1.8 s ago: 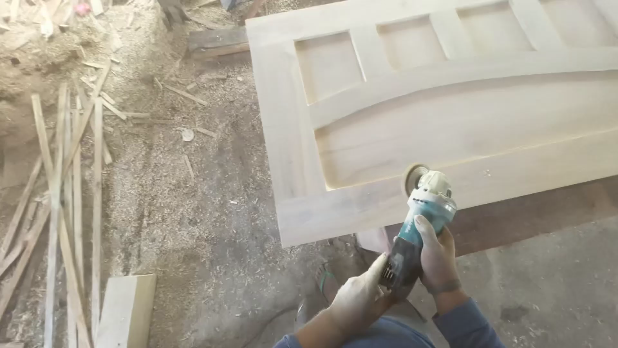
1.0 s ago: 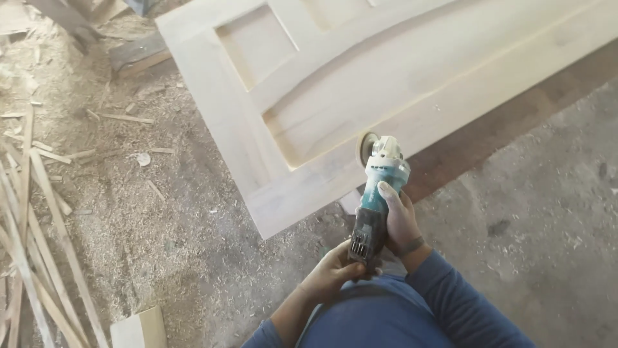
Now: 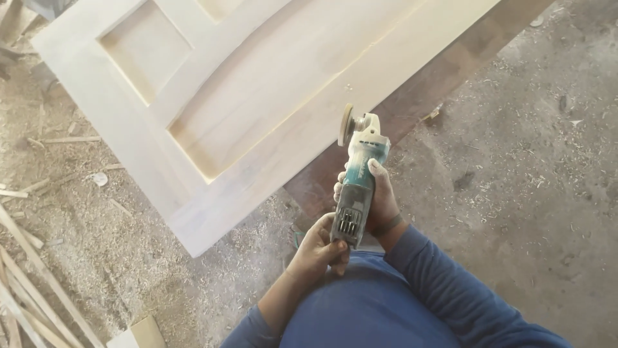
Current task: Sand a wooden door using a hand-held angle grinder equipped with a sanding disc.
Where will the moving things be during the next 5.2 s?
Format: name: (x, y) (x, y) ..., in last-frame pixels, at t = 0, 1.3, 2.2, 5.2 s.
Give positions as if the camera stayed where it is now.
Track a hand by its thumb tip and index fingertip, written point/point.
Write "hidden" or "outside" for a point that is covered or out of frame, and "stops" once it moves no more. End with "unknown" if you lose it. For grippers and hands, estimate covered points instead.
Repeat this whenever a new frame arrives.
teal and black angle grinder: (359, 179) (337, 170) (360, 160) (360, 160)
worn tan sanding disc: (346, 125) (368, 146) (451, 114) (451, 114)
left hand: (347, 241)/(348, 219) (323, 199)/(309, 173) (277, 250)/(255, 231) outside
right hand: (375, 160)/(349, 162) (407, 239)/(397, 238) (341, 217)/(335, 212) unknown

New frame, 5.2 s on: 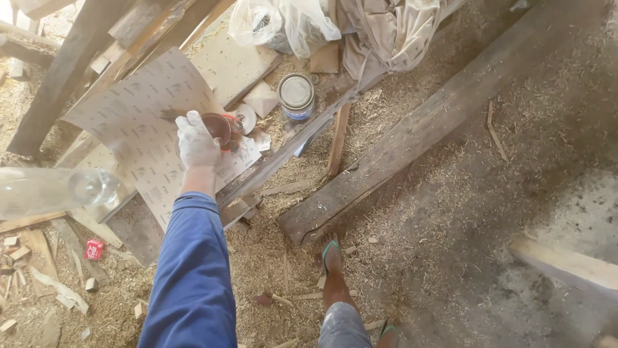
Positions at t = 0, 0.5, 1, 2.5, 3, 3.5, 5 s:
dark red sanding disc: (214, 129) (231, 205) outside hidden outside outside outside
left hand: (219, 142)/(197, 115) (229, 202)/(222, 192) outside outside outside outside outside

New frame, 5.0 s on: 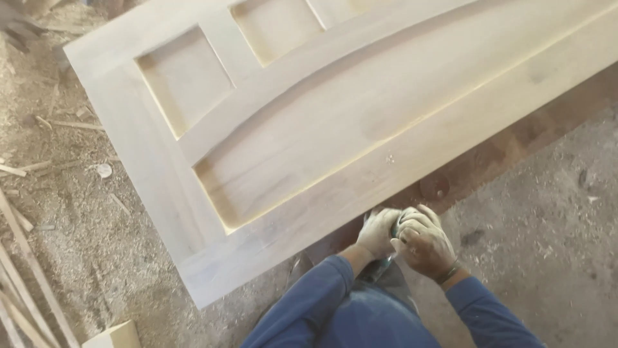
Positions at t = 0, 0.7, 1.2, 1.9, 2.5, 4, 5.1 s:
teal and black angle grinder: (389, 237) (395, 235) (398, 235) (403, 238) (406, 228) stops
worn tan sanding disc: hidden (422, 224) (420, 219) (415, 218) (481, 166) (475, 160) (475, 160)
dark red sanding disc: (435, 187) (435, 187) (435, 187) (435, 187) (435, 187) (406, 208) (406, 205)
left hand: (405, 238)/(402, 215) (410, 239)/(405, 211) (411, 241)/(398, 205) (409, 239)/(397, 206) (399, 241)/(379, 208) (389, 204)/(380, 193) (403, 207)/(393, 190)
right hand: (397, 236)/(402, 231) (431, 226)/(428, 206) (420, 213)/(419, 201) (419, 212)/(423, 211) (481, 165)/(487, 162) (417, 201)/(418, 206) (407, 207)/(414, 197)

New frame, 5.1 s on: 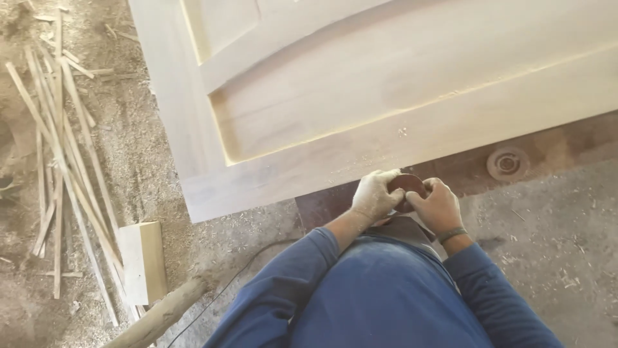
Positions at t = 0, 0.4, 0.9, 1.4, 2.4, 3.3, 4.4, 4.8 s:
dark red sanding disc: (407, 190) (405, 194) (403, 191) (405, 187) (410, 185) (406, 189) (422, 199) (422, 204)
left hand: (402, 191)/(398, 171) (397, 194)/(401, 180) (396, 196)/(401, 183) (399, 188)/(397, 173) (400, 188)/(406, 174) (404, 186)/(406, 169) (404, 224)/(406, 188) (402, 223)/(405, 190)
right hand: (408, 194)/(421, 187) (409, 195)/(417, 183) (406, 194)/(410, 184) (410, 192)/(414, 184) (411, 188)/(416, 180) (413, 188)/(415, 186) (428, 209)/(429, 210) (422, 210)/(433, 215)

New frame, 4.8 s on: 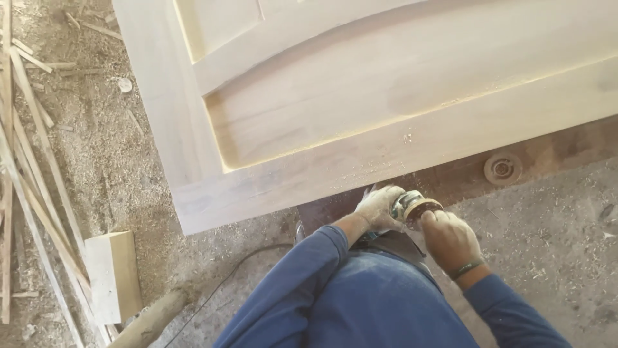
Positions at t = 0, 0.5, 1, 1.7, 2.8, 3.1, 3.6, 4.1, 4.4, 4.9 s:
teal and black angle grinder: (396, 213) (384, 211) (389, 213) (385, 215) (387, 212) (385, 210) (394, 207) (393, 203) (393, 203) (399, 199)
dark red sanding disc: (425, 212) (406, 213) (410, 216) (406, 219) (401, 220) (402, 220) (406, 217) (411, 213) (405, 213) (410, 205)
left hand: (403, 229)/(404, 197) (400, 231)/(396, 198) (402, 233)/(399, 200) (394, 236)/(396, 202) (392, 232)/(396, 192) (397, 238)/(391, 189) (398, 232)/(397, 187) (400, 230)/(400, 185) (398, 226)/(399, 183) (405, 222)/(407, 178)
right hand: (423, 217)/(433, 222) (420, 209)/(411, 216) (407, 227)/(412, 234) (402, 224)/(402, 236) (410, 219)/(416, 218) (405, 218)/(415, 213) (406, 215)/(406, 217) (411, 213)/(418, 212) (409, 215)/(418, 215) (415, 207)/(411, 210)

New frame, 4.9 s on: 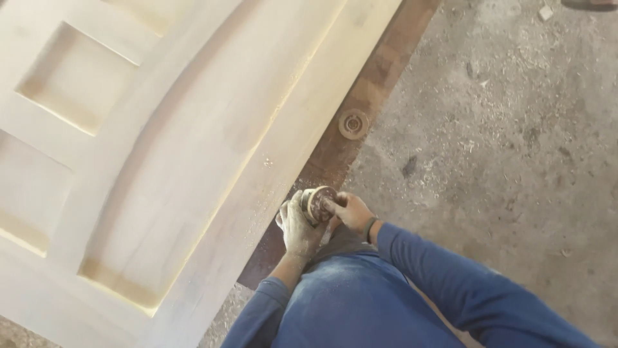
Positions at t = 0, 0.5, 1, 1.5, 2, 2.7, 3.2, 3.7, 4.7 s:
teal and black angle grinder: (308, 210) (306, 217) (305, 215) (308, 214) (308, 213) (309, 215) (309, 217) (318, 213) (332, 242)
left hand: (328, 220)/(299, 191) (323, 229)/(298, 204) (323, 224)/(297, 204) (326, 224)/(299, 203) (329, 223)/(300, 206) (329, 226)/(301, 206) (332, 227)/(306, 208) (332, 220)/(310, 204) (344, 269)/(326, 246)
right hand: (325, 203)/(327, 206) (325, 207)/(322, 198) (325, 211)/(318, 196) (329, 206)/(332, 186) (326, 208)/(325, 198) (331, 208)/(332, 208) (308, 227)/(318, 213) (313, 225)/(318, 209) (357, 235)/(337, 237)

